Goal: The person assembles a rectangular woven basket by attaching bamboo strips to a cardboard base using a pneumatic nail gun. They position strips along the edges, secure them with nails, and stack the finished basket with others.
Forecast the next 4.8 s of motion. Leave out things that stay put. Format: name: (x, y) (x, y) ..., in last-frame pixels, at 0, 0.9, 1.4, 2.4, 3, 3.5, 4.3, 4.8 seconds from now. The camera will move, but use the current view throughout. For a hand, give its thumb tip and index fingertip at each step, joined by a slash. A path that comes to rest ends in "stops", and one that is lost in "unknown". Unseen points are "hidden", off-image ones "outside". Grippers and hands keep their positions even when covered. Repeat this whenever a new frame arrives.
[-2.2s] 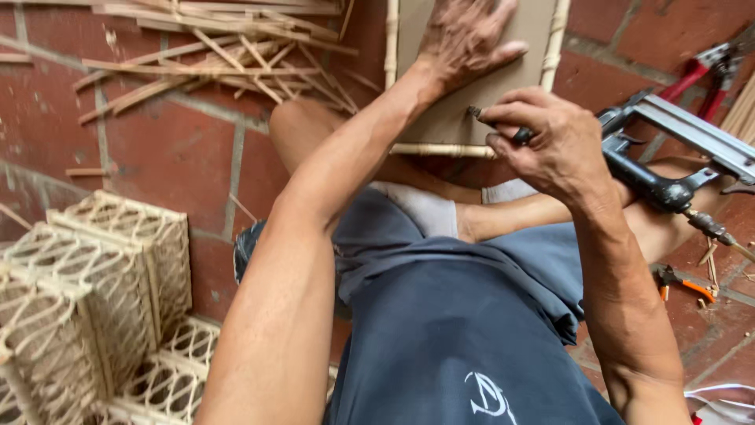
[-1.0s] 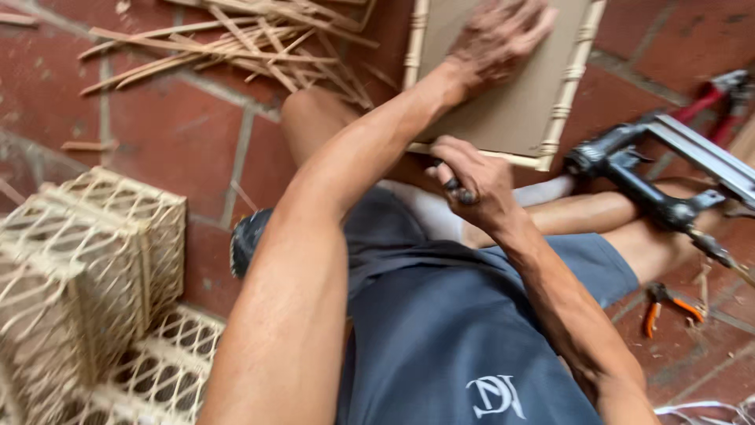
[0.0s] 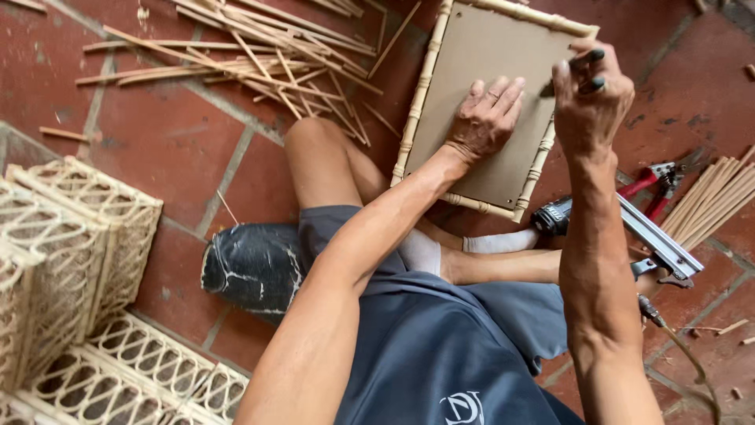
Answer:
rectangular rattan basket with cardboard base: (490, 109) (494, 101) (494, 107) (468, 112) (470, 113) (484, 109) (483, 114) (479, 117)
black-handled pliers: (578, 73) (486, 4) (496, 7) (748, 389) (739, 349) (730, 313) stops
short bamboo strip: hidden hidden hidden hidden hidden (718, 256) (531, 29) (502, 27)
left hand: (510, 103)/(514, 90) (510, 94)/(510, 71) (510, 95)/(511, 65) (481, 115)/(502, 97) (499, 90)/(491, 49) (527, 90)/(514, 43) (525, 94)/(519, 34) (523, 97)/(515, 38)
right hand: (561, 62)/(568, 58) outside outside (685, 319)/(683, 335) (644, 243)/(651, 246) (671, 226)/(672, 240) (577, 52)/(567, 50) (543, 42)/(540, 42)

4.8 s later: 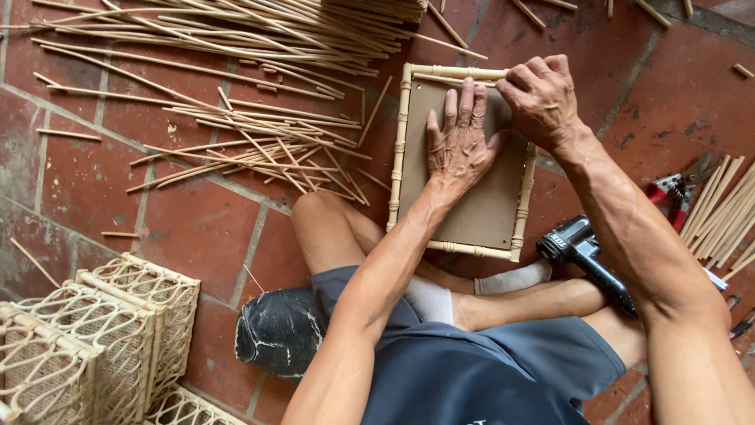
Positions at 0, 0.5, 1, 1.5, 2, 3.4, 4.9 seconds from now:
black and silver pneumatic nail gun: (596, 262) (596, 262) (596, 262) (596, 262) (596, 262) (583, 148) (526, 139)
short bamboo strip: (466, 81) (468, 80) (473, 85) (469, 81) (471, 79) (476, 82) (483, 79)
left hand: (502, 136)/(480, 89) (508, 147)/(478, 88) (507, 145)/(473, 89) (508, 141)/(473, 82) (511, 143)/(477, 80) (496, 124)/(480, 81) (448, 103)/(450, 92)
right hand: (507, 87)/(504, 88) (507, 85)/(499, 83) (541, 90)/(551, 69) (526, 83)/(535, 68) (527, 75)/(536, 61) (550, 154)/(566, 156) (506, 147)/(516, 148)

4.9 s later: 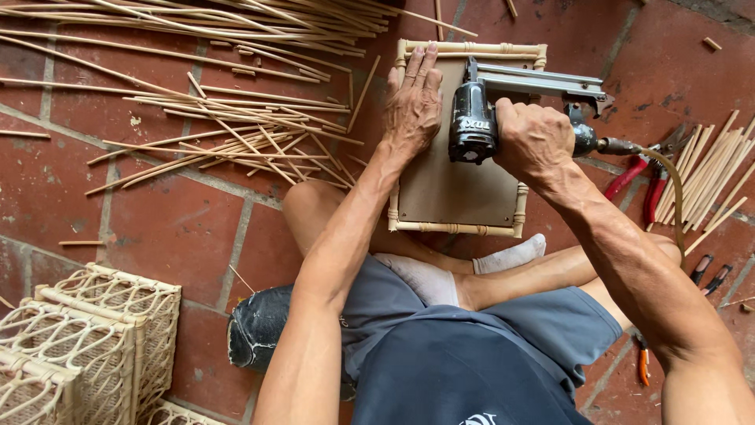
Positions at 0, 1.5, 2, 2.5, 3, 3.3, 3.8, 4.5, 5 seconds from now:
rectangular rattan basket with cardboard base: (465, 139) (468, 139) (470, 139) (466, 144) (487, 184) (507, 214) (453, 116) (461, 157) (453, 151)
black and silver pneumatic nail gun: (521, 112) (480, 111) (479, 110) (621, 210) (601, 233) (609, 245) (600, 238) stops
short bamboo strip: (470, 57) (478, 56) (479, 56) (471, 61) (499, 127) (522, 186) (478, 213) (437, 238) (441, 237)
left hand: (436, 81)/(438, 71) (424, 26)/(422, 24) (418, 30)/(419, 27) (403, 38)/(414, 40) (408, 88)/(430, 107) (470, 176)/(471, 153) (351, 131)/(333, 101) (462, 145)/(462, 122) (473, 140)/(466, 103)
right hand: (498, 123)/(508, 123) (470, 110)/(473, 119) (466, 113)/(472, 118) (598, 202)/(606, 195) (569, 232)/(579, 225) (546, 249)/(567, 232) (467, 241)/(450, 239) (659, 182)/(657, 179) (712, 209)/(710, 209)

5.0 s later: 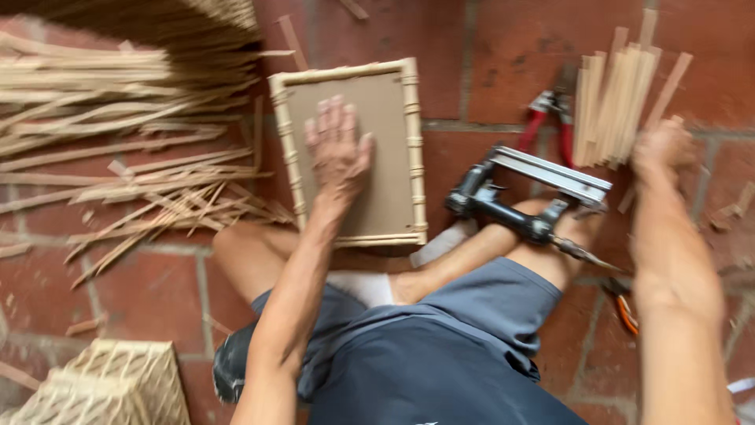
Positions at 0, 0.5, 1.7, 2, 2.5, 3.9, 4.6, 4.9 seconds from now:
rectangular rattan basket with cardboard base: (352, 153) (370, 150) (364, 153) (367, 153) (370, 152) (375, 150) (380, 146) (379, 143)
black and silver pneumatic nail gun: (527, 198) (527, 198) (527, 198) (527, 198) (537, 195) (423, 122) (402, 116) (379, 115)
short bamboo strip: (661, 124) (356, 78) (351, 77) (354, 75) (360, 74) (360, 71) (367, 67) (364, 65)
left hand: (368, 138)/(347, 106) (378, 103)/(355, 82) (376, 100)/(359, 64) (378, 97)/(361, 60) (383, 97)/(380, 61) (348, 98)/(340, 49) (304, 53)/(289, 34) (306, 51)/(309, 45)
right hand: (655, 131)/(654, 131) (409, 85)/(405, 86) (405, 70)/(412, 57) (427, 72)/(440, 51) (502, 204)/(518, 190) (403, 137)/(411, 132) (389, 136)/(388, 130) (366, 134)/(369, 133)

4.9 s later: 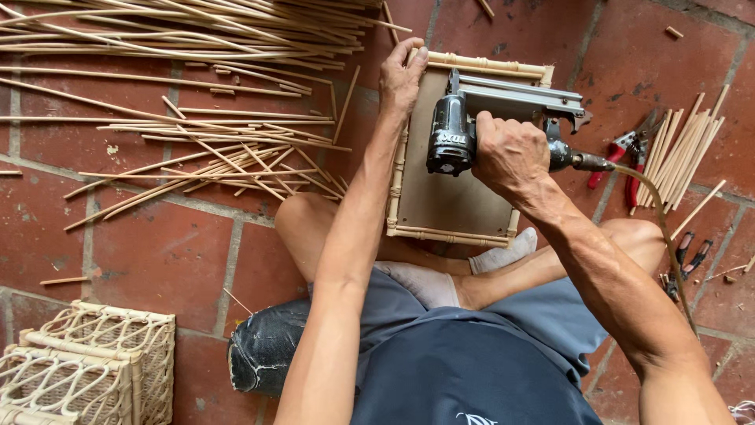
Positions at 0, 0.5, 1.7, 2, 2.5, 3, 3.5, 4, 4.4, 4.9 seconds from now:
rectangular rattan basket with cardboard base: (466, 149) (467, 151) (476, 146) (490, 134) (492, 131) (470, 120) (461, 144) (446, 139) (440, 144) (464, 159)
black and silver pneumatic nail gun: (501, 123) (490, 128) (580, 214) (581, 216) (586, 229) stops
short bamboo strip: (452, 233) (451, 234) (405, 207) (409, 168) (410, 155) (381, 117) (385, 146) (374, 142) (367, 166) (386, 175)
short bamboo strip: (484, 70) (485, 72) (537, 106) (564, 120) (562, 120) (540, 129) (535, 159) (520, 153) (518, 128) (541, 155)
pair of long bamboo strips: hidden hidden hidden hidden (232, 136) (241, 112) (367, 179) (357, 204) (362, 201) (395, 224)
left hand: (429, 41)/(429, 36) (428, 41)/(429, 35) (418, 133)/(432, 107) (438, 70)/(438, 49) (261, 129)/(267, 124) (267, 104)/(272, 105) (465, 199)/(478, 186) (343, 208)/(349, 196) (351, 211)/(357, 196) (382, 230)/(391, 208)
right hand: (481, 138)/(488, 138) (469, 135)/(477, 139) (534, 222)/(553, 203) (564, 219)/(569, 207) (561, 151)/(560, 159) (525, 172)/(535, 186) (476, 176)/(474, 171) (517, 194)/(524, 187) (518, 177)/(528, 145) (486, 219)/(493, 204)

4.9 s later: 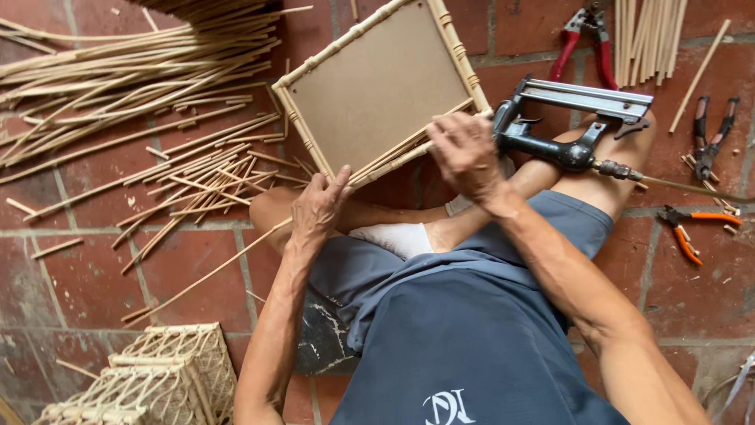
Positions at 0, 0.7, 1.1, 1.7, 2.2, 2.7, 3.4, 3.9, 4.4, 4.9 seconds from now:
red-handled pruning shears: (585, 33) (585, 33) (585, 33) (585, 33) (585, 33) (585, 33) (448, 142) (414, 161) (420, 158) (589, 8)
pair of long bamboo strips: (352, 179) (348, 179) (348, 177) (353, 175) (340, 191) (337, 178) (366, 123) (383, 123) (481, 69) (517, 62)
left hand: (349, 190)/(348, 166) (343, 185)/(337, 180) (343, 184)/(336, 176) (346, 180)/(341, 178) (335, 197)/(330, 192) (329, 182)/(325, 179) (364, 124)/(361, 125) (378, 130)/(374, 130) (344, 140)/(342, 140) (511, 121)/(502, 92)
right hand: (437, 144)/(435, 126) (441, 126)/(439, 118) (451, 115)/(451, 111) (463, 112)/(458, 108) (747, 76)/(746, 66) (607, 49)/(629, 60) (445, 176)/(439, 160) (412, 187)/(407, 160) (409, 179)/(417, 167) (584, 44)/(606, 3)

